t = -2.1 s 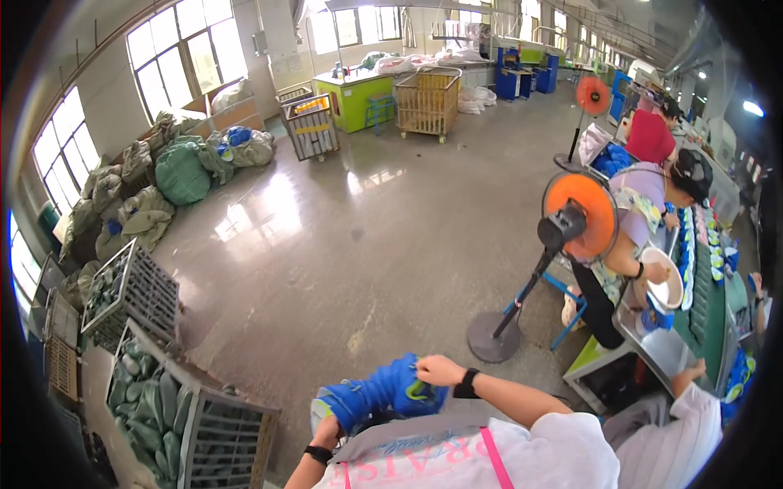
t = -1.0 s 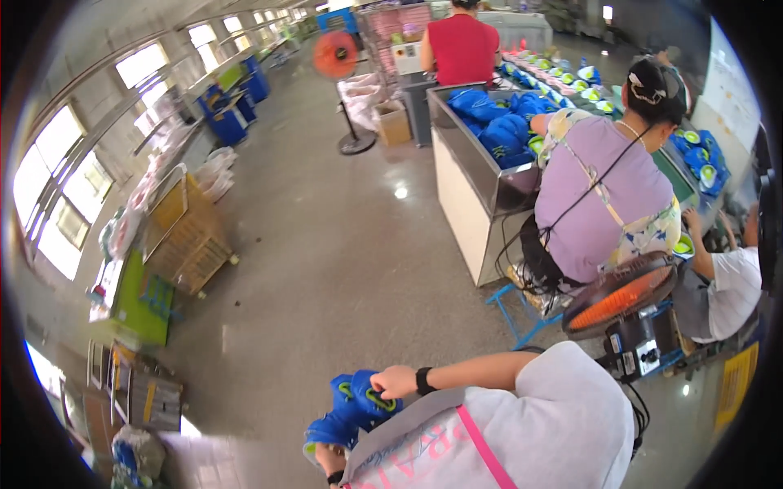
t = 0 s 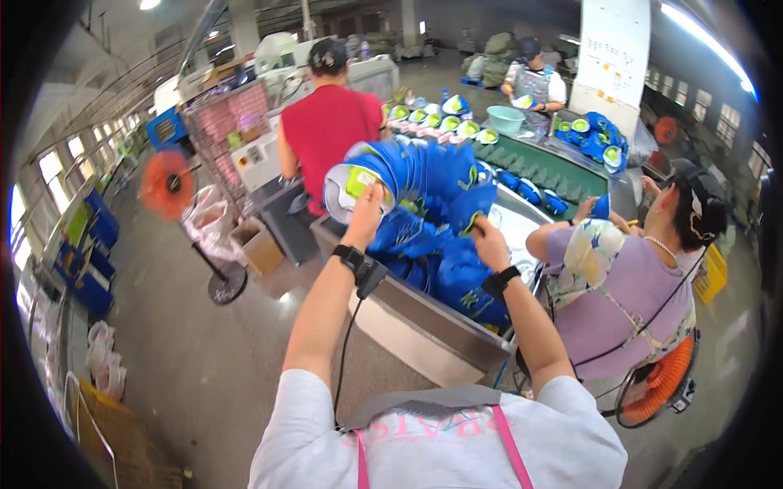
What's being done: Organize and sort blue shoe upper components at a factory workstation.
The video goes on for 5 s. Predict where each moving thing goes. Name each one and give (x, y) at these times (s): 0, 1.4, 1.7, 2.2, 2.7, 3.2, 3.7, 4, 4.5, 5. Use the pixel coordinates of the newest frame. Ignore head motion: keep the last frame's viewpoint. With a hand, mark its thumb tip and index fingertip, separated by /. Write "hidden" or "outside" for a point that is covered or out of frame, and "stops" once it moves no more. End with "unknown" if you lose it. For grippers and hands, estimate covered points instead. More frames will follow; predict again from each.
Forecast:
bundle of blue shoe uppers: (422, 177) (469, 235) (469, 235) hidden hidden hidden hidden hidden hidden hidden
black tie cord: hidden outside outside outside hidden (715, 404) (736, 339) (741, 314) (737, 263) hidden
left hand: (376, 190)/(382, 199) (491, 445)/(525, 445) outside outside unknown
right hand: (472, 230)/(470, 222) outside outside outside unknown

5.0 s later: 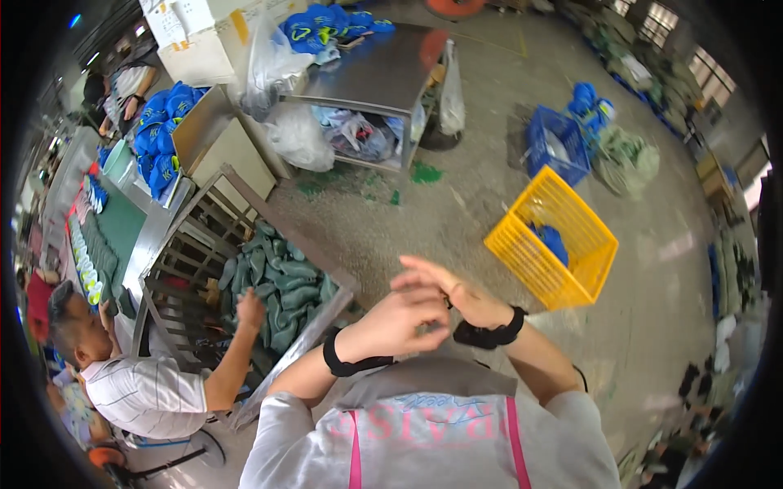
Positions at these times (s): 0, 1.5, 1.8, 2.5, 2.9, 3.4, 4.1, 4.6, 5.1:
black tie cord: hidden (298, 69) (255, 84) (258, 79) (260, 74) (274, 77) (297, 82) stops
translucent plastic bag: (269, 67) (269, 67) (242, 65) (244, 74) (243, 71) (244, 67) (263, 62) stops
left hand: (441, 331)/(440, 322) (303, 68)/(304, 72) (260, 81)/(257, 87) (257, 82)/(256, 78) (259, 76)/(258, 75) (253, 73)/(252, 71) (292, 88)/(292, 79) stops
right hand: (432, 301)/(402, 273) (318, 86)/(321, 92) (306, 79)/(302, 90) (306, 80)/(307, 86) (301, 61)/(298, 58) (273, 74)/(270, 73) (297, 66)/(297, 67) (299, 75)/(300, 75) (297, 74)/(300, 74)

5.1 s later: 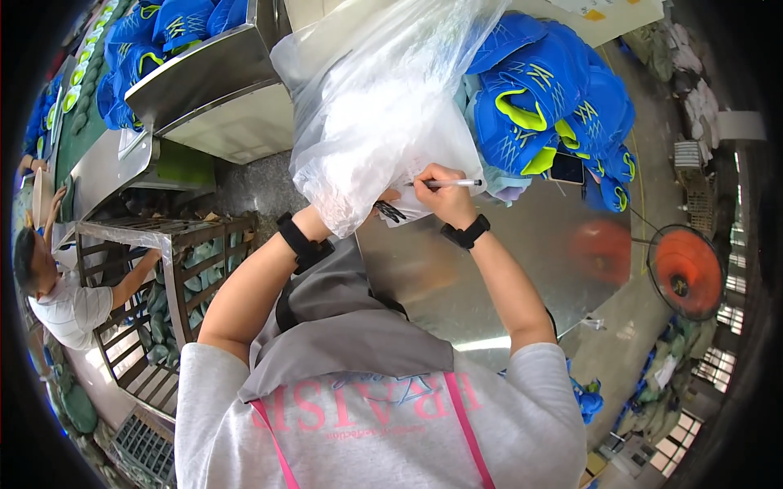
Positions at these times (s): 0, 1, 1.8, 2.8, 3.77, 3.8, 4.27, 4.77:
black tie cord: (389, 211) (390, 209) (309, 155) (457, 298) (515, 189) (519, 180) outside (534, 369)
translucent plastic bag: (373, 110) (373, 110) (373, 110) (373, 110) (373, 110) (433, 49) (423, 43) (374, 40)
white pen with black grip: (447, 183) (466, 162) hidden hidden hidden hidden hidden hidden
left hand: (368, 205)/(392, 192) (374, 199)/(394, 182) (325, 160)/(355, 165) (443, 308)/(453, 293) (583, 152)/(594, 131) (547, 98)/(559, 75) (706, 67)/(704, 84) (532, 367)/(535, 363)
right hand: (417, 182)/(422, 184) (431, 157)/(429, 155) (379, 172)/(386, 138) (395, 332)/(429, 311) (407, 433)/(411, 429) (408, 431)/(411, 426) (433, 401)/(442, 394) (506, 402)/(497, 394)

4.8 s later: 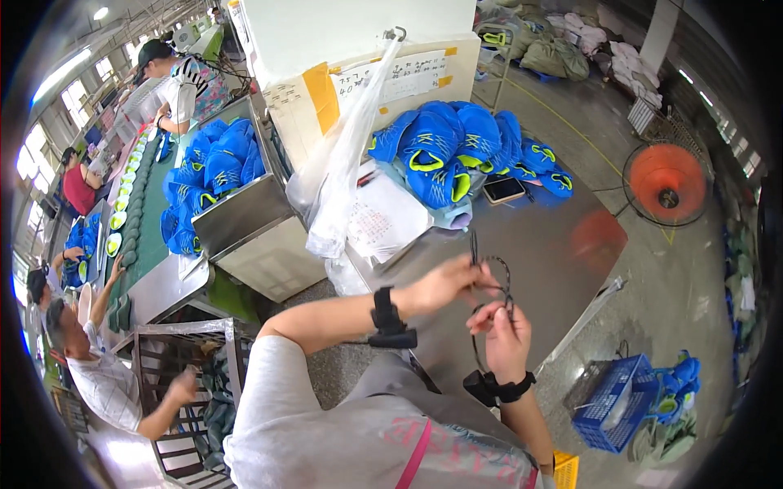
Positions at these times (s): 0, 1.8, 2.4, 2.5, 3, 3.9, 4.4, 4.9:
black tie cord: (492, 271) (379, 204) stops
ring-shaped bundle of blue shoe uppers: outside outside outside outside outside (662, 440) (528, 279) (513, 289)
left hand: (482, 264)/(491, 269) (446, 369)/(439, 362) (444, 342)/(430, 330) (436, 347)/(432, 336) (480, 352)/(477, 341) (502, 395)/(495, 373) (470, 345)/(446, 331) (490, 363)/(459, 354)
right hand: (494, 311)/(484, 310) (492, 461)/(492, 458) outside outside outside unknown

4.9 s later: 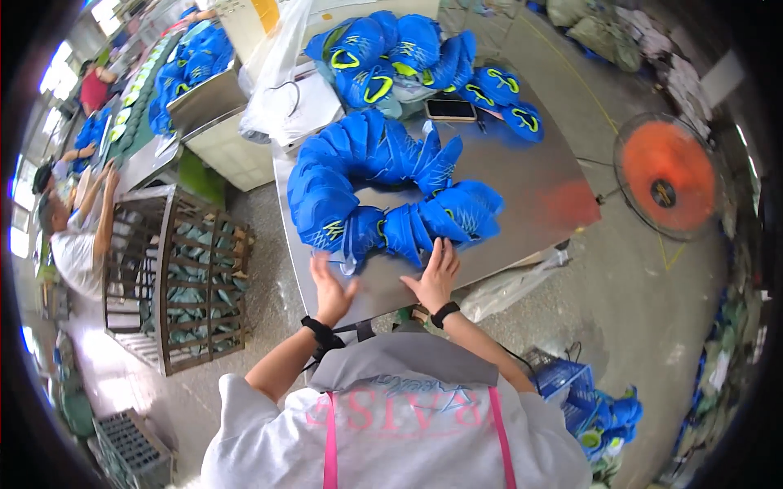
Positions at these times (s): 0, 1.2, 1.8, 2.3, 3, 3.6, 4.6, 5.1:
ring-shaped bundle of blue shoe uppers: (385, 196) (386, 236) (405, 245) (396, 244) (396, 239) (387, 238) (388, 229) (390, 238)
black tie cord: hidden hidden hidden hidden (404, 209) (393, 208) (414, 191) (448, 156)
left hand: (355, 276)/(322, 252) (390, 195)/(392, 176) (373, 190)/(374, 188) (384, 225)/(381, 221) (379, 221)/(385, 220) (384, 216)/(385, 210) (405, 210)/(406, 206) (370, 143)/(378, 152)
right hand: (409, 275)/(437, 239) (400, 206)/(393, 188) (438, 223)/(449, 215) (423, 241)/(425, 236) (435, 214)/(427, 212) (406, 207)/(403, 200) (425, 175)/(431, 179) (467, 122)/(466, 129)

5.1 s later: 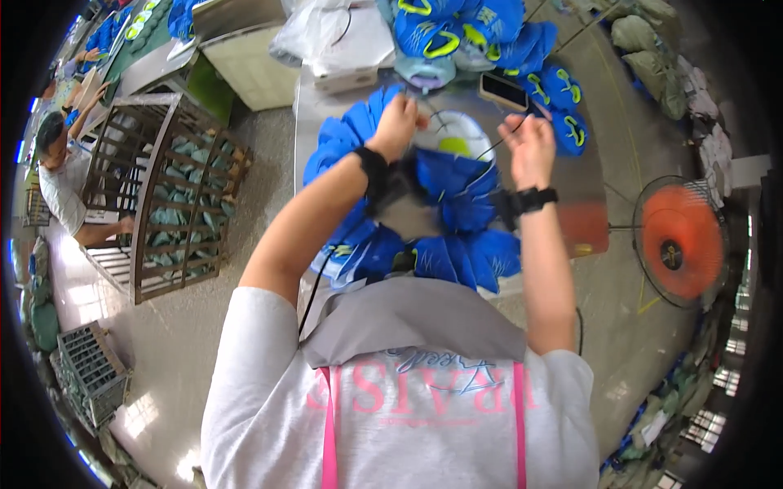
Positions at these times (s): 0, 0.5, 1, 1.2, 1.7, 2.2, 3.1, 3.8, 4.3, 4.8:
ring-shaped bundle of blue shoe uppers: (410, 208) (410, 208) (406, 207) (411, 193) (416, 212) (430, 223) (470, 190) (490, 184) (509, 146) (141, 198)
black tie cord: (495, 143) (435, 113) (414, 109) (427, 98) (444, 102) (439, 165) (427, 260) (427, 260) (427, 260) hidden
left hand: (415, 101)/(421, 114) (432, 123)/(431, 115) (396, 140)/(391, 135) (396, 129)/(391, 119) (387, 161)/(381, 146) (374, 104)/(372, 111) (390, 235)/(392, 242) (497, 171)/(489, 145) (481, 133)/(495, 112) (149, 220)/(136, 211)
right hand: (528, 117)/(525, 123) (429, 130)/(432, 121) (423, 84)/(415, 99) (466, 64)/(449, 82) (576, 18)/(568, 29) (436, 297)/(440, 249) (500, 269)/(533, 244) (523, 249)/(536, 224) (546, 214)/(562, 168) (197, 276)/(227, 201)

